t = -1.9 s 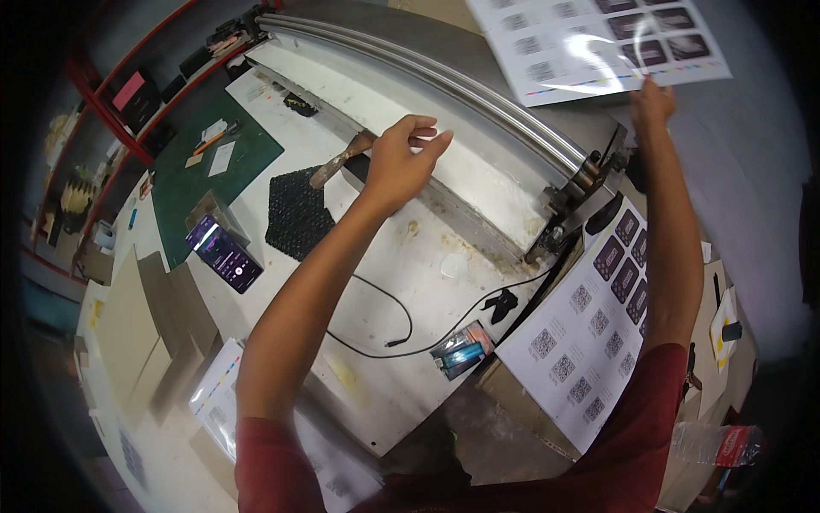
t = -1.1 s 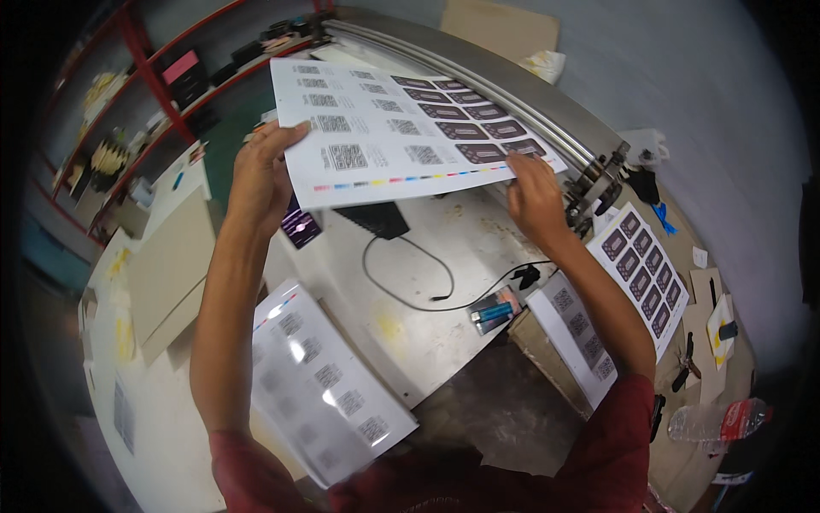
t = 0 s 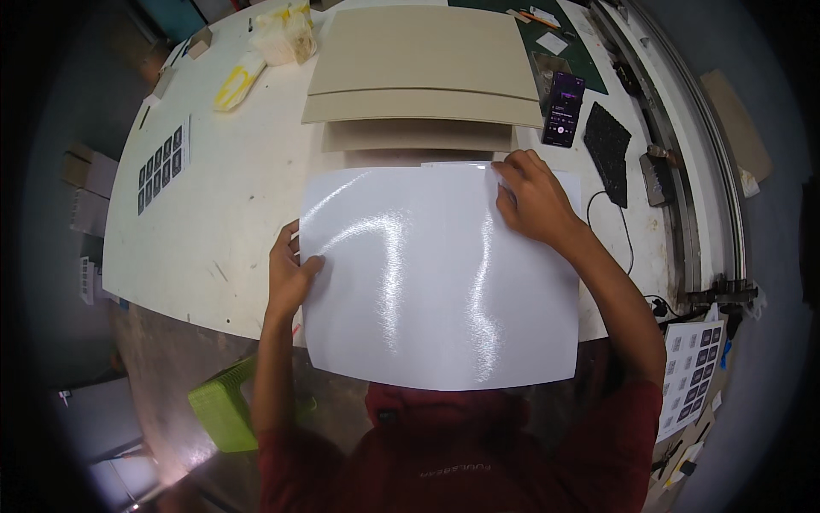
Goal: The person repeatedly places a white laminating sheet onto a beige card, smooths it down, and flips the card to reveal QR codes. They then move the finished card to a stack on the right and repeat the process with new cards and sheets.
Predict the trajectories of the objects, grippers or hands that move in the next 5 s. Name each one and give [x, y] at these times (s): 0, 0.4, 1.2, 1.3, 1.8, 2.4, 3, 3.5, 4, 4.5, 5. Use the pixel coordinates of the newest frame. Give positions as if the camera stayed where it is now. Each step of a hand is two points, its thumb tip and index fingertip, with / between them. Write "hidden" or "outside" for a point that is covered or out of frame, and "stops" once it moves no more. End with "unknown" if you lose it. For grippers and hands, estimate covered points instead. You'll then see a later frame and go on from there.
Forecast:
glossy printed QR code sheet: [442, 272] [437, 274] [435, 278] [435, 278] [412, 291] [416, 294] [412, 309] [413, 312] [416, 313] [432, 305] [434, 303]
beige cardboard card: [420, 54] [420, 54] [638, 103] [614, 180] [510, 274] [510, 273] [510, 270] [513, 270] [515, 269] [527, 264] [525, 267]
left hand: [318, 261]/[308, 223] [316, 264]/[302, 227] [391, 234]/[383, 201] [405, 223]/[403, 195] [430, 224]/[437, 199] [435, 228]/[437, 201] [427, 261]/[437, 201] [423, 263]/[437, 199] [438, 267]/[438, 201] [468, 268]/[458, 197] [468, 269]/[458, 200]
right hand: [506, 192]/[498, 170] [484, 150]/[485, 123] [722, 148]/[727, 127] [694, 224]/[693, 201] [585, 283]/[580, 270] [586, 282]/[582, 270] [588, 280]/[584, 267] [591, 279]/[587, 264] [591, 278]/[589, 264] [599, 267]/[596, 256] [588, 269]/[590, 278]

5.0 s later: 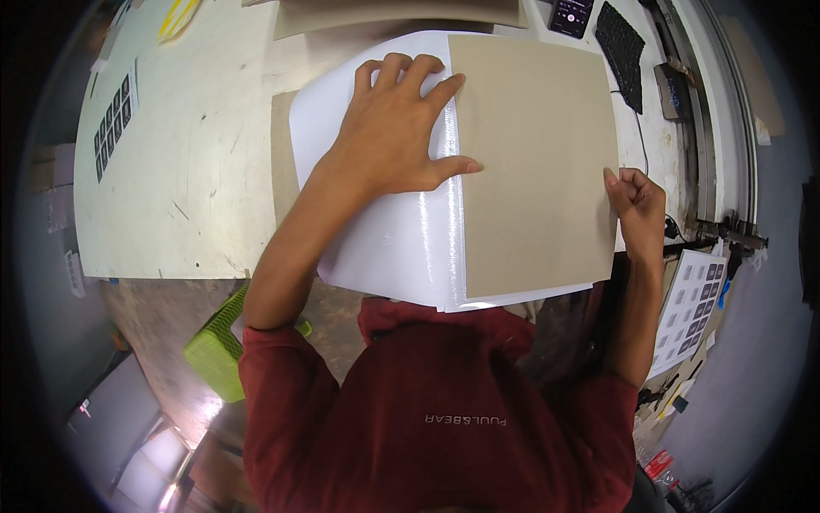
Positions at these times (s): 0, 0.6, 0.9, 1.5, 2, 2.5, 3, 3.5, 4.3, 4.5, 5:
glossy printed QR code sheet: [429, 208] [429, 208] [428, 208] [424, 206] [414, 174] [525, 165] [515, 179] [509, 174] [492, 172] [494, 171] [504, 174]
left hand: [470, 163]/[454, 79] [466, 166]/[454, 79] [467, 167]/[453, 79] [464, 166]/[453, 74] [336, 284]/[251, 289] [532, 231]/[481, 117] [534, 229]/[479, 122] [523, 223]/[474, 122] [452, 127]/[408, 95] [397, 130]/[405, 106] [374, 206]/[403, 155]
right hand: [608, 174]/[609, 185] [604, 174]/[607, 187] [604, 175]/[606, 186] [567, 196]/[589, 166] [514, 237]/[530, 179] [655, 195]/[659, 154] [494, 173]/[503, 101] [537, 202]/[562, 137] [550, 135]/[562, 106] [583, 146]/[569, 118] [613, 220]/[591, 185]

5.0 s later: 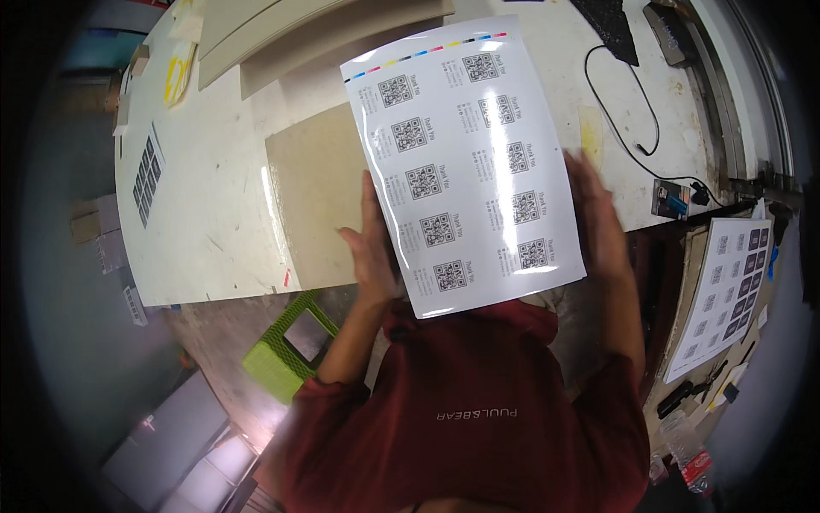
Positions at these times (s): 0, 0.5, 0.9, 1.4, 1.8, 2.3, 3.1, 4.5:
glossy printed QR code sheet: [724, 290] [714, 291] [704, 288] [729, 318] [701, 300] hidden hidden [380, 208]
left hand: [338, 226]/[376, 169] [339, 169]/[310, 140] [307, 146]/[265, 122] [529, 103]/[552, 11] [619, 126]/[672, 81] [682, 149]/[727, 129] [737, 49]/[710, 20] [239, 215]/[219, 171]
right hand: [607, 195]/[586, 159] [738, 324]/[733, 356] [721, 326]/[715, 349] [742, 389]/[741, 388] [734, 360]/[733, 363] unknown

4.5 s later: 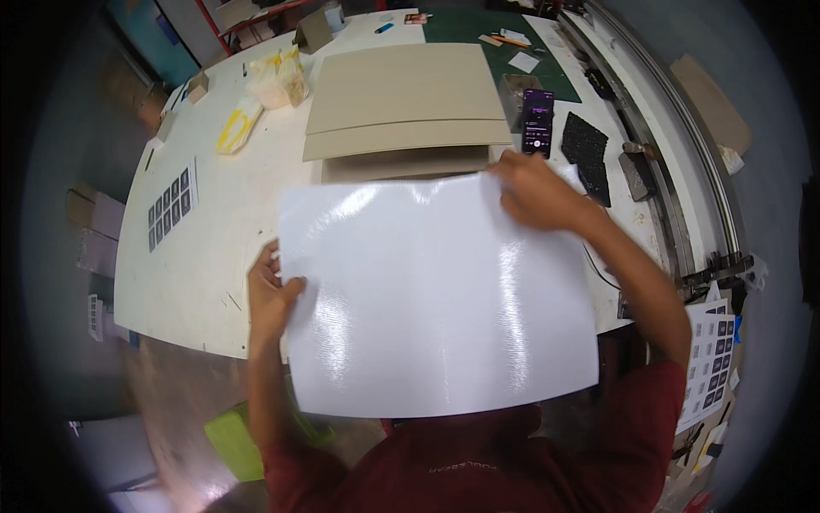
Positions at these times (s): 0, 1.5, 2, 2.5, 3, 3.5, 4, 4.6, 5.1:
glossy printed QR code sheet: [442, 298] [438, 290] [427, 291] stops
beige cardboard card: [407, 83] [572, 104] [507, 280] [502, 284] stops
left hand: [300, 279]/[289, 236] [315, 284]/[307, 250] [311, 284]/[303, 250] stops
right hand: [516, 192]/[500, 170] [663, 108]/[662, 91] [576, 280]/[569, 271] [570, 282]/[563, 272] stops

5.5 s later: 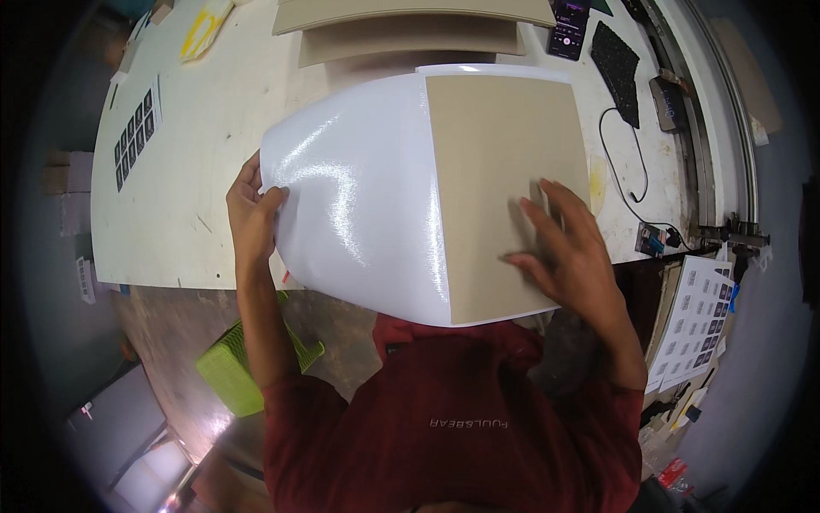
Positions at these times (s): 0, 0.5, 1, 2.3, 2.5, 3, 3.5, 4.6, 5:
glossy printed QR code sheet: [420, 199] [418, 185] [514, 191] [521, 205] [527, 205] [493, 194] [497, 201] stops
glossy printed QR code sheet: [692, 318] [692, 318] [692, 318] [692, 318] [692, 318] [692, 318] [661, 329] [798, 259] [755, 141]
beige cardboard card: [510, 196] [517, 180] hidden hidden hidden hidden hidden hidden hidden
left hand: [281, 190]/[271, 149] [257, 193]/[275, 177] [516, 214]/[458, 127] [524, 256]/[483, 171] [508, 243]/[469, 165] [456, 178]/[424, 133] [356, 140]/[335, 117] [695, 175]/[707, 154] [726, 135]/[710, 117]
right hand: [524, 251]/[536, 200] [514, 231]/[528, 172] [653, 169]/[658, 146] [530, 299]/[557, 230] [588, 221]/[620, 175] [568, 150]/[585, 122] [685, 361]/[677, 383] [787, 282]/[788, 285] [767, 192]/[760, 206]

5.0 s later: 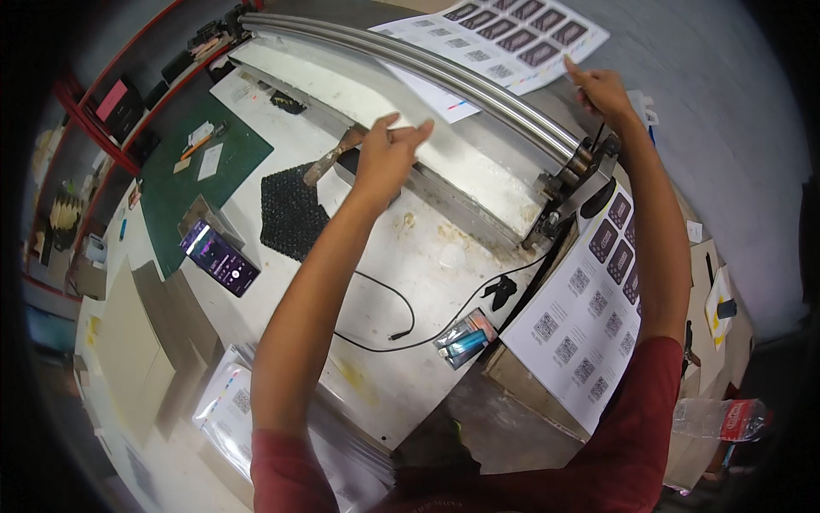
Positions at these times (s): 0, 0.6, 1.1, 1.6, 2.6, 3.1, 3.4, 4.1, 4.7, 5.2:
glossy printed QR code sheet: [487, 46] [262, 202] hidden [252, 494] [271, 467] stops
beige cardboard card: [131, 349] [131, 349] [131, 349] [131, 349] [136, 379] [133, 353] [277, 385] [304, 419] stops
left hand: [426, 122]/[406, 122] [180, 231]/[203, 199] unknown
right hand: [564, 66]/[577, 88] [487, 180]/[476, 152] [510, 153]/outside [231, 403]/[216, 381] [170, 403]/[146, 387] [155, 403]/[118, 407] [327, 437]/[318, 385] [338, 439]/[331, 397] [333, 438]/[328, 398] [332, 438]/[326, 402]

